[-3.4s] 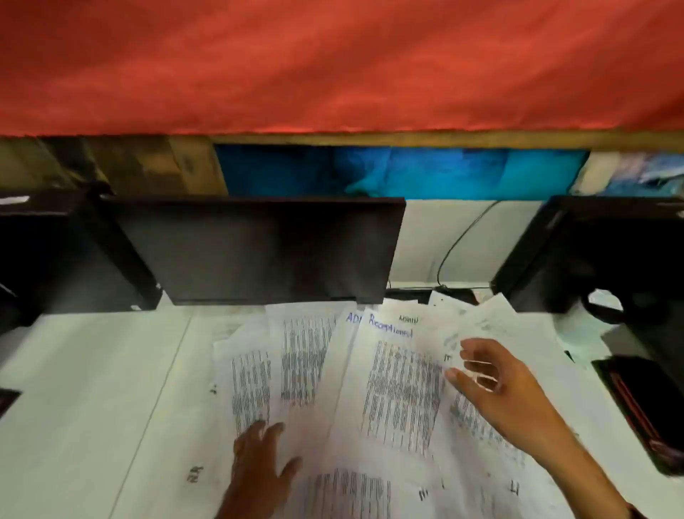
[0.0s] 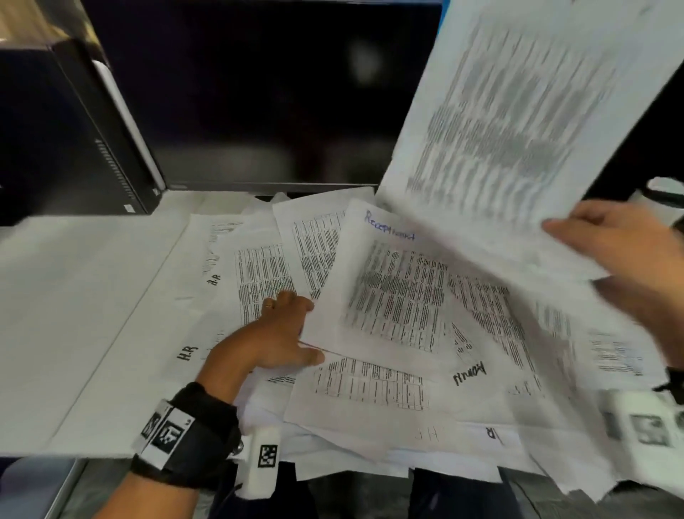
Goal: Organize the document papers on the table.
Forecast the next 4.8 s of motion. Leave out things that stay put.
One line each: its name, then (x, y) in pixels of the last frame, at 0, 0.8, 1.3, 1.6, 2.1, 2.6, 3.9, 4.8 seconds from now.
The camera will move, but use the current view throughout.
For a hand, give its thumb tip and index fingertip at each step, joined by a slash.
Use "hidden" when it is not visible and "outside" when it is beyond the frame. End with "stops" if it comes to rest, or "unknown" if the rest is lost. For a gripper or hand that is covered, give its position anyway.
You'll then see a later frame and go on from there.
paper stack with top sheet marked IT: (513, 134) (383, 283) (434, 283) (407, 291) (379, 288) (377, 269) (381, 210) (379, 212)
left hand: (321, 357)/(311, 305) (363, 296)/(333, 270) (324, 337)/(306, 285) (328, 310)/(298, 274) (344, 315)/(301, 279) (331, 290)/(285, 255) (353, 126)/(342, 112) (351, 186)/(338, 168)
right hand: (542, 224)/(542, 231) (412, 287)/(425, 275) (462, 296)/(465, 288) (438, 301)/(441, 287) (407, 300)/(421, 278) (407, 288)/(424, 261) (445, 153)/(452, 125) (422, 157)/(432, 137)

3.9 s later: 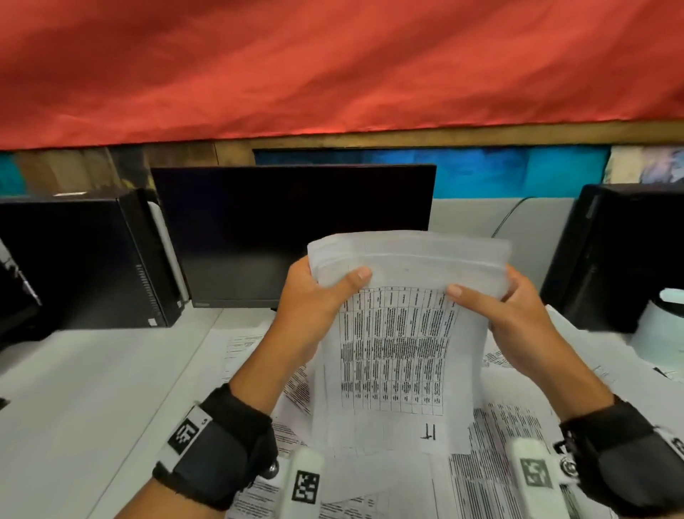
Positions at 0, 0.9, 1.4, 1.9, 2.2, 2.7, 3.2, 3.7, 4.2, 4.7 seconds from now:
paper stack with top sheet marked IT: (398, 345) (396, 346) (386, 350) (380, 343) (371, 323) (374, 330) (335, 326) (103, 395) (44, 432) (51, 430)
left hand: (367, 271)/(357, 256) (367, 320)/(354, 299) (367, 333)/(347, 311) (350, 373)/(347, 348) (330, 365)/(329, 343) (314, 379)/(311, 365) (279, 379)/(289, 364) (30, 465)/(39, 453) outside outside
right hand: (454, 293)/(456, 263) (433, 299)/(440, 277) (428, 313)/(429, 296) (401, 352)/(412, 342) (397, 365)/(400, 361) (392, 382)/(396, 382) (358, 399)/(361, 386) (242, 450)/(247, 441) (224, 496)/(228, 482) (230, 503)/(230, 494)

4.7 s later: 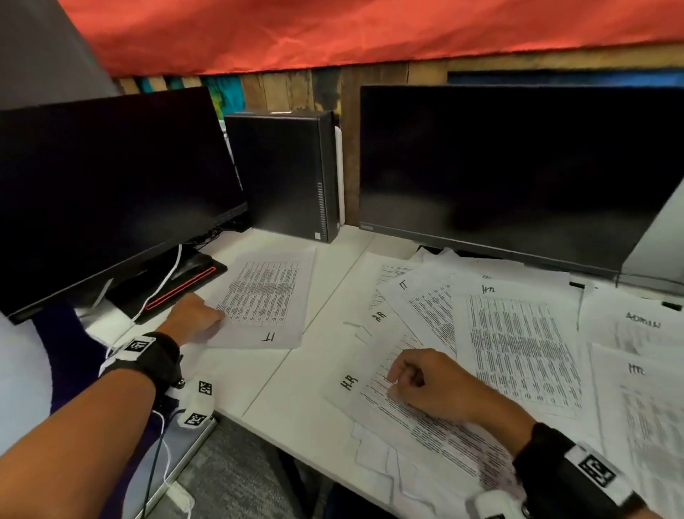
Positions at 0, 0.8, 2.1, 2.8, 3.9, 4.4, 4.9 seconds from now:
paper stack with top sheet marked HR: (647, 439) outside outside outside (673, 428) (675, 364) outside
left hand: (224, 318)/(202, 318) (494, 357)/(429, 304) (589, 391)/(539, 345) (576, 396)/(553, 361) (601, 394)/(588, 373) (565, 335)/(560, 309) (597, 240)/(580, 212)
right hand: (392, 392)/(392, 386) (675, 449)/outside outside outside outside (663, 339)/(677, 319) outside

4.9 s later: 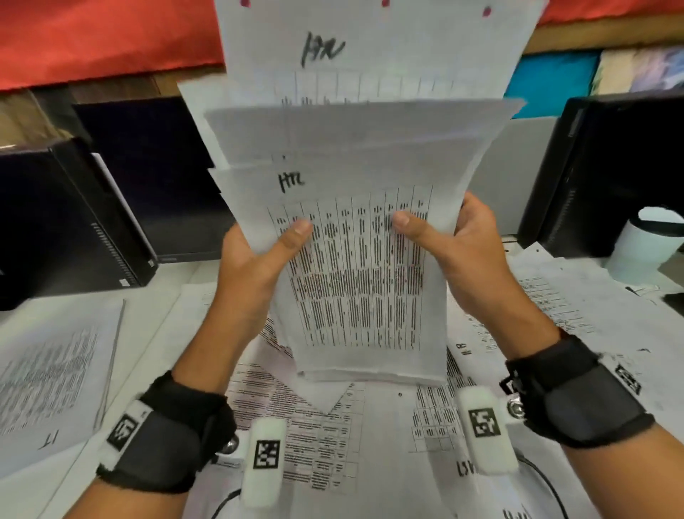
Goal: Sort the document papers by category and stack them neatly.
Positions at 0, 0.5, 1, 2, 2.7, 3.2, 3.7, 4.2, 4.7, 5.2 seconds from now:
paper stack with top sheet marked HR: (358, 273) (369, 242) (381, 276) (320, 343) (381, 368) (396, 352) (375, 266) (363, 266) (318, 240) (72, 300)
left hand: (306, 229)/(294, 205) (328, 195)/(320, 181) (351, 262)/(342, 239) (284, 437)/(247, 360) (262, 429)/(244, 366) (322, 387)/(312, 322) (347, 231)/(334, 212) (334, 250)/(309, 227) (272, 308)/(266, 291) (23, 368)/(22, 356)
right hand: (400, 218)/(413, 192) (415, 167)/(424, 155) (409, 255)/(411, 236) (325, 309)/(326, 299) (388, 312)/(401, 313) (429, 333)/(423, 314) (410, 244)/(419, 214) (399, 252)/(403, 229) (339, 257)/(349, 231) (155, 367)/(169, 370)

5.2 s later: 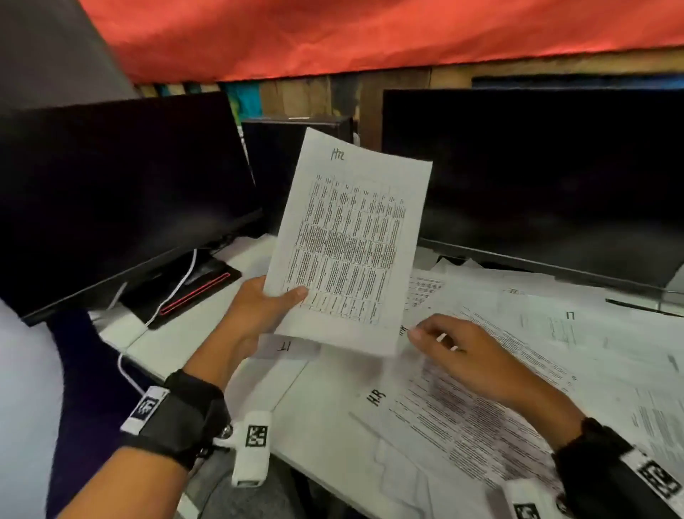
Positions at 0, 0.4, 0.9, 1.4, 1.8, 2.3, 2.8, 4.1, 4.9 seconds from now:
paper stack with top sheet marked HR: (347, 248) (279, 284) (283, 306) (279, 302) stops
paper stack with top sheet marked H.R: (462, 426) (462, 426) (462, 426) (462, 426) (476, 430) (479, 432) (486, 441) (589, 339) outside
left hand: (305, 289)/(302, 279) (242, 312)/(234, 308) (253, 330)/(231, 326) (393, 377)/(383, 327) outside/(471, 386) (482, 501)/(431, 385) (489, 483)/(423, 382) (598, 383)/(578, 342) outside
right hand: (415, 331)/(411, 338) (385, 392)/(393, 376) (385, 382)/(394, 374) (506, 424)/(529, 375) (538, 422)/(569, 390) (530, 410)/(555, 345) (562, 426)/(543, 392) outside outside

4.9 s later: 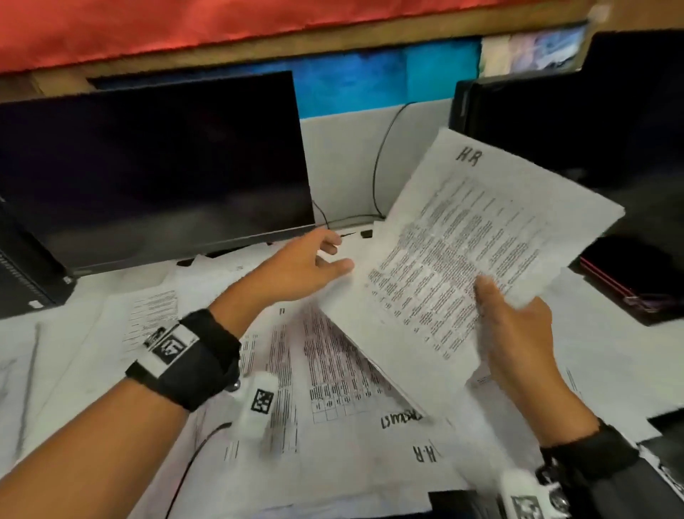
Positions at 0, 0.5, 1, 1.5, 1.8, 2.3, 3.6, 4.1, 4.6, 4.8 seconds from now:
paper stack with top sheet marked H.R: (457, 268) (489, 349) (487, 345) (483, 337) (483, 332) (492, 311) (404, 244) (383, 256) (382, 245) (367, 227)
left hand: (353, 259)/(344, 239) (427, 282)/(395, 263) (433, 288)/(398, 272) (433, 290)/(400, 253) (439, 308)/(439, 288) (440, 312)/(442, 287) (374, 233)/(370, 196) (348, 250)/(349, 216) (344, 288)/(334, 258) (319, 281)/(317, 261)
right hand: (482, 273)/(485, 268) (511, 360)/(554, 349) (513, 348)/(550, 333) (504, 344)/(532, 332) (497, 348)/(524, 330) (508, 330)/(525, 318) (436, 215)/(440, 180) (401, 226)/(406, 202) (377, 274)/(391, 247) (364, 265)/(377, 241)

